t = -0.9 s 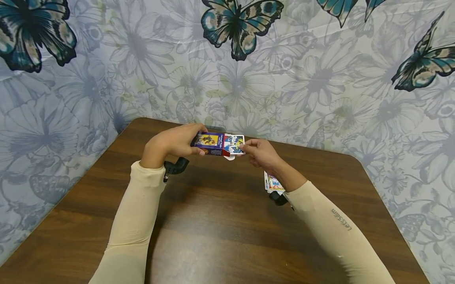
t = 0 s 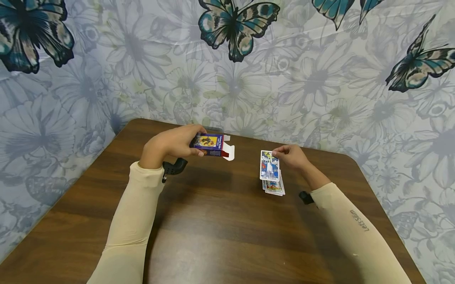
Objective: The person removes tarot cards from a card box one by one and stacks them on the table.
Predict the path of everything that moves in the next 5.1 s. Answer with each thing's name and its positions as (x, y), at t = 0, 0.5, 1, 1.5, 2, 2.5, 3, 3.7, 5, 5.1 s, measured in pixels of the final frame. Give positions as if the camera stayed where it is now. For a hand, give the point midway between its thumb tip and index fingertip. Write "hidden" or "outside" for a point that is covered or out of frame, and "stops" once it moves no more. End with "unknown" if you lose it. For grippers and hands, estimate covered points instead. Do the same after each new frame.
blue and white tarot card: (269, 166) (271, 178) (268, 182) (268, 182) (268, 182) (268, 182) (268, 182) hidden hidden hidden
pale yellow-green tarot card: hidden hidden hidden hidden hidden (231, 150) (243, 148) (272, 176) (266, 183) (266, 183)
right hand: (273, 153) (274, 170) (260, 146) (226, 153) (225, 155) (237, 155) (257, 147) (275, 164) (222, 155) (222, 156)

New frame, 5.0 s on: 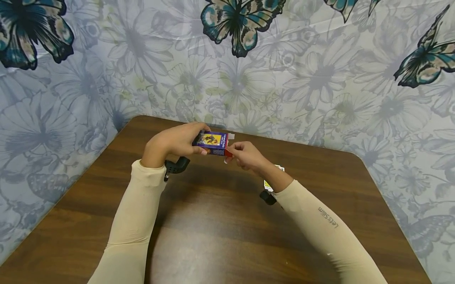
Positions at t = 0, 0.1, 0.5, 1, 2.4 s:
orange and yellow tarot card: hidden hidden (231, 145) (237, 145) (273, 177)
right hand: (225, 153) (226, 153) (234, 151) (249, 153) (277, 167)

